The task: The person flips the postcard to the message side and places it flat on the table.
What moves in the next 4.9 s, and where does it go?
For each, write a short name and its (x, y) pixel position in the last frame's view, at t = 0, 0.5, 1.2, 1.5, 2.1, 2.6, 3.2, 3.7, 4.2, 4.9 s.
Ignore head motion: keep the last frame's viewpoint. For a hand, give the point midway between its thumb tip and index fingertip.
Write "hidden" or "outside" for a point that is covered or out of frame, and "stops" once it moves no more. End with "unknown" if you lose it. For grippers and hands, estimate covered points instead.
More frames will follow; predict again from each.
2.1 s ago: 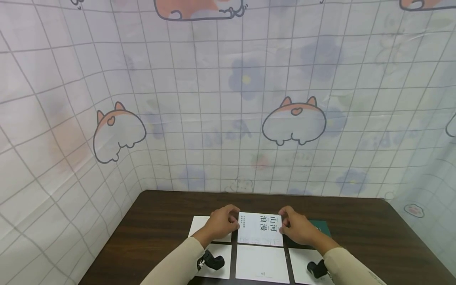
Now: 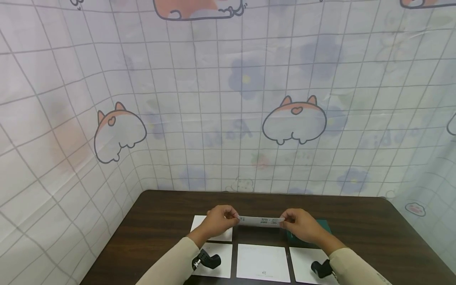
white postcard with Chinese lettering: (259, 222) (261, 223) (261, 224) (261, 227) (262, 228) (262, 229) (262, 231) (267, 230) stops
left hand: (237, 217) (237, 217) (240, 220) (240, 223) (241, 226) (241, 227) (241, 228) (249, 224) (258, 224) (272, 225)
right hand: (277, 220) (280, 221) (277, 226) (277, 228) (277, 230) (276, 231) (277, 232) (282, 226) (288, 225) (298, 224)

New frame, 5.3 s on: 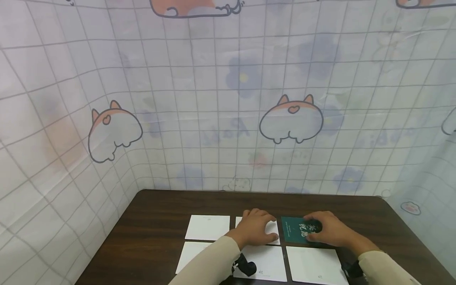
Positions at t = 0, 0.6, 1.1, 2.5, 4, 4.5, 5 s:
left hand: (274, 224) (278, 223) (282, 225) (282, 225) (279, 214) (280, 219) (280, 219)
right hand: (301, 225) (310, 224) (319, 225) (318, 227) (322, 219) stops

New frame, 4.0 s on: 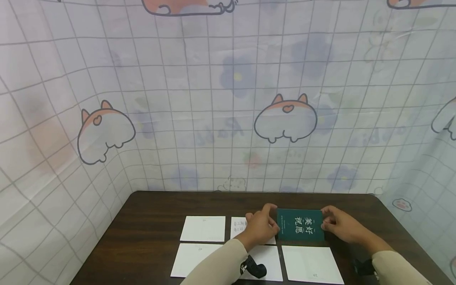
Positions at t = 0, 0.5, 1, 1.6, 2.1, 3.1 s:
left hand: (274, 214) (275, 219) (276, 219) (276, 218) (280, 222) (279, 227)
right hand: (316, 217) (320, 220) (318, 219) (319, 221) (317, 222) (314, 229)

